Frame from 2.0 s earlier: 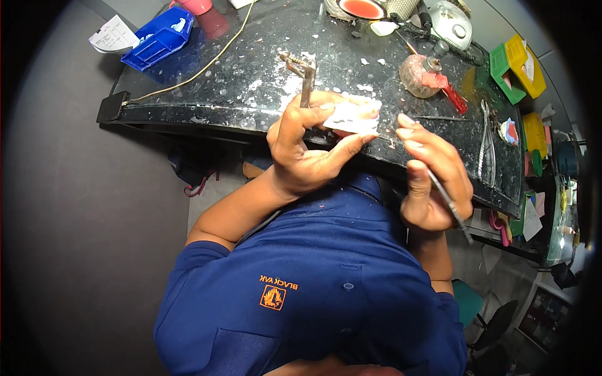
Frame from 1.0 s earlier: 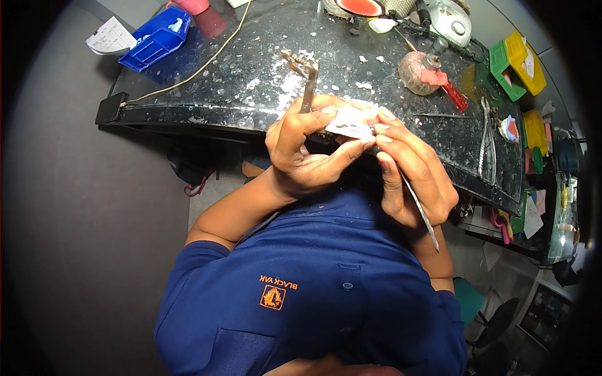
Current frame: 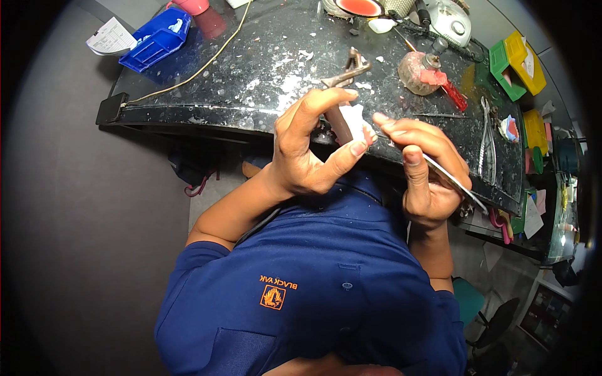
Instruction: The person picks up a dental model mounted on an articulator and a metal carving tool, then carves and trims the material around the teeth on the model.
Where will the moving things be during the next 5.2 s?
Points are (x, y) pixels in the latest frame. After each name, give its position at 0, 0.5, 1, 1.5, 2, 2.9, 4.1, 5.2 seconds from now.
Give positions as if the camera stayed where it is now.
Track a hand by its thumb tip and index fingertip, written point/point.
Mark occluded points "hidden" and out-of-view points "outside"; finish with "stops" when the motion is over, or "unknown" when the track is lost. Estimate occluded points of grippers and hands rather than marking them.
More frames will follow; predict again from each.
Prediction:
metal carving tool: (434, 164) (427, 163) (430, 159) (431, 153) (435, 148) (415, 175) (413, 176) (420, 174)
left hand: (361, 142)/(347, 98) (360, 143)/(348, 99) (359, 148)/(351, 104) (358, 147)/(351, 104) (357, 148)/(350, 105) (360, 137)/(322, 115) (354, 139)/(329, 110) (362, 137)/(331, 99)
right hand: (402, 142)/(399, 133) (395, 147)/(393, 140) (398, 144)/(391, 138) (401, 142)/(392, 138) (410, 140)/(399, 131) (390, 139)/(393, 125) (388, 141)/(389, 130) (393, 143)/(393, 133)

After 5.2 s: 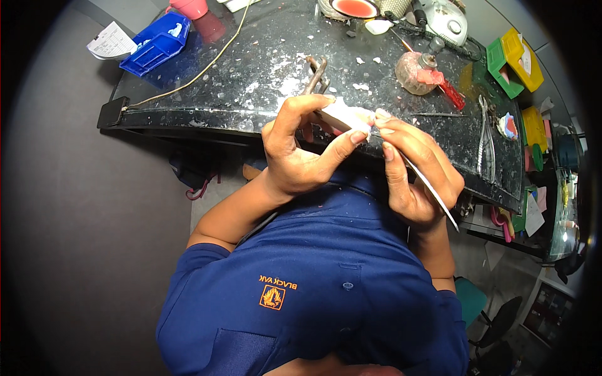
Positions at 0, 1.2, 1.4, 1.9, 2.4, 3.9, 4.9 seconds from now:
white dental model on metal articulator: (345, 118) (340, 117) (338, 121) (346, 128) (345, 129) (338, 153) (341, 152)
metal carving tool: (418, 172) (416, 174) (426, 163) (425, 157) (426, 152) (421, 181) (424, 175)
left hand: (359, 137)/(328, 100) (349, 132)/(330, 96) (348, 136)/(332, 100) (353, 144)/(344, 106) (352, 145)/(343, 109) (336, 131)/(366, 128) (340, 133)/(365, 128)
right hand: (390, 142)/(390, 132) (389, 145)/(387, 134) (396, 140)/(396, 131) (393, 145)/(388, 136) (394, 146)/(386, 136) (380, 168)/(377, 161) (386, 171)/(383, 166)

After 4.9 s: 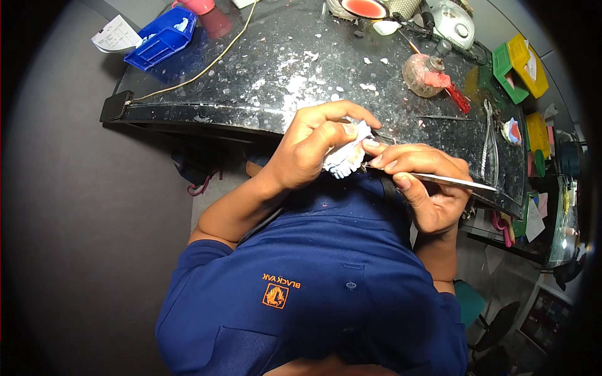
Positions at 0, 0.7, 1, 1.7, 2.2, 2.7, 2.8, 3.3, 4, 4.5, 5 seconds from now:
white dental model on metal articulator: (347, 152) (357, 113) stops
metal carving tool: (430, 178) (451, 172) (418, 184) (413, 184) (442, 168) (420, 191) (417, 191) (413, 191) (447, 177) (429, 184) (415, 188)
left hand: (347, 133)/(371, 129) (362, 134)/(329, 97) (363, 139)/(328, 107) stops
right hand: (393, 172)/(390, 167) (424, 144)/(432, 127) (396, 151)/(396, 132) (393, 146)/(393, 130) (426, 138)/(425, 121) (391, 156)/(393, 136) (387, 152)/(391, 135) (391, 151)/(391, 132) (425, 145)/(425, 124) (399, 151)/(406, 128) (393, 150)/(393, 129)

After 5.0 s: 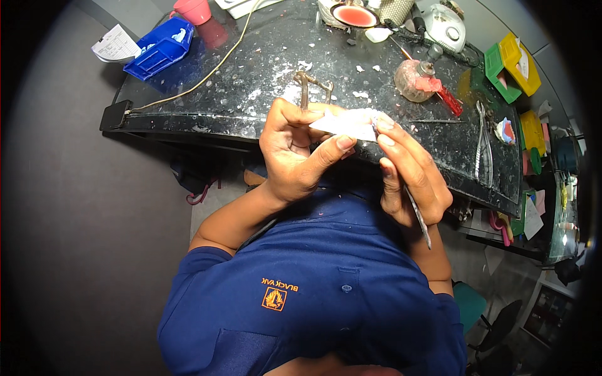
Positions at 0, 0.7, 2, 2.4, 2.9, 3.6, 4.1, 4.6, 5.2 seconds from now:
white dental model on metal articulator: (346, 124) (354, 125) (352, 125) (340, 126) (343, 154) (340, 162) (340, 162) stops
metal carving tool: (407, 191) (422, 190) (413, 192) (455, 175) (415, 183) (415, 183) (414, 181) (421, 185) (417, 186)
left hand: (346, 145)/(315, 116) (346, 141)/(315, 118) (349, 145)/(318, 118) (308, 109)/(328, 86) (317, 92)/(366, 149) (321, 100)/(341, 167) (331, 109)/(337, 165) (316, 109)/(359, 162) (303, 103)/(365, 167)
right hand: (385, 155)/(384, 134) (395, 154)/(396, 133) (393, 149)/(390, 133) (443, 168)/(430, 135) (381, 173)/(381, 156) (374, 178)/(374, 170) (373, 171)/(373, 164) (377, 177)/(376, 171) (374, 181)/(372, 174)

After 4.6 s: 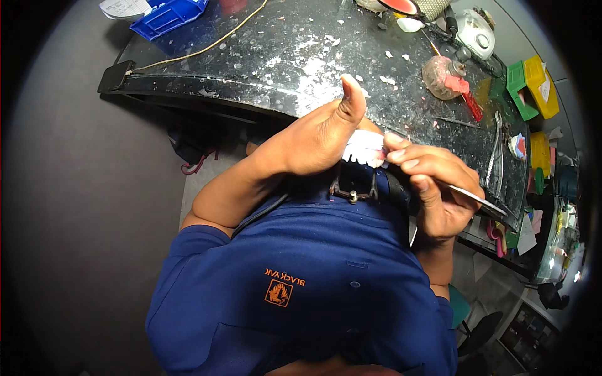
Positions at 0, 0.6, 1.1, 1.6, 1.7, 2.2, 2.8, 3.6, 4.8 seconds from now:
white dental model on metal articulator: (363, 149) (362, 152) (361, 152) (361, 149) (366, 145) (361, 110) (360, 108) (360, 88) (385, 144)
metal carving tool: (447, 185) (444, 185) (441, 187) (442, 183) (451, 172) (494, 148) (489, 146) (496, 179) (451, 154)
left hand: (352, 85)/(376, 149) (336, 76)/(382, 155) (343, 83)/(381, 154) (345, 77)/(381, 158) (345, 65)/(387, 148) (338, 57)/(399, 106) (335, 52)/(402, 106) (373, 118)/(349, 25) (370, 137)/(409, 106)
right hand: (403, 169)/(402, 162) (401, 172)/(398, 165) (397, 170)/(398, 162) (403, 173)/(400, 164) (428, 166)/(418, 158) (491, 146)/(477, 133) (477, 142)/(465, 134) (482, 154)/(482, 136) (423, 138)/(423, 126)

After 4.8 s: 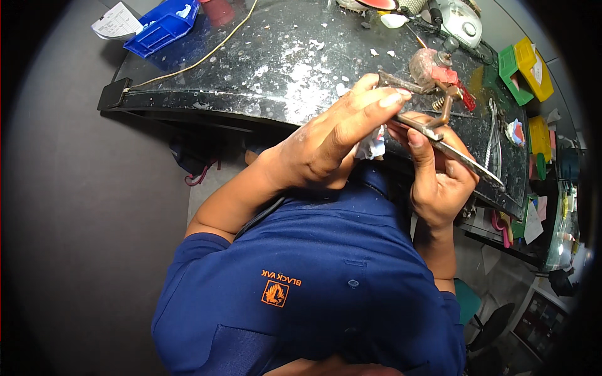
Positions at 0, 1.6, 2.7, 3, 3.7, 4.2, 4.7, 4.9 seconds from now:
white dental model on metal articulator: (373, 141) (363, 131) (359, 113) (359, 114) (359, 115) (363, 123) (367, 130) (367, 130)
metal carving tool: (442, 146) (441, 151) (457, 164) (439, 171) (436, 174) (458, 161) (440, 153) (439, 155)
left hand: (360, 136)/(388, 101) (360, 149)/(368, 84) (377, 156)/(341, 42) (377, 159)/(340, 44) (378, 164)/(335, 44) (377, 154)/(356, 61) (371, 146)/(373, 89) (370, 146)/(373, 89)
right hand: (412, 132)/(411, 120) (406, 133)/(403, 125) (435, 153)/(434, 140) (404, 143)/(407, 132) (401, 143)/(402, 133) (433, 131)/(425, 120) (408, 134)/(404, 125) (407, 135)/(403, 126)

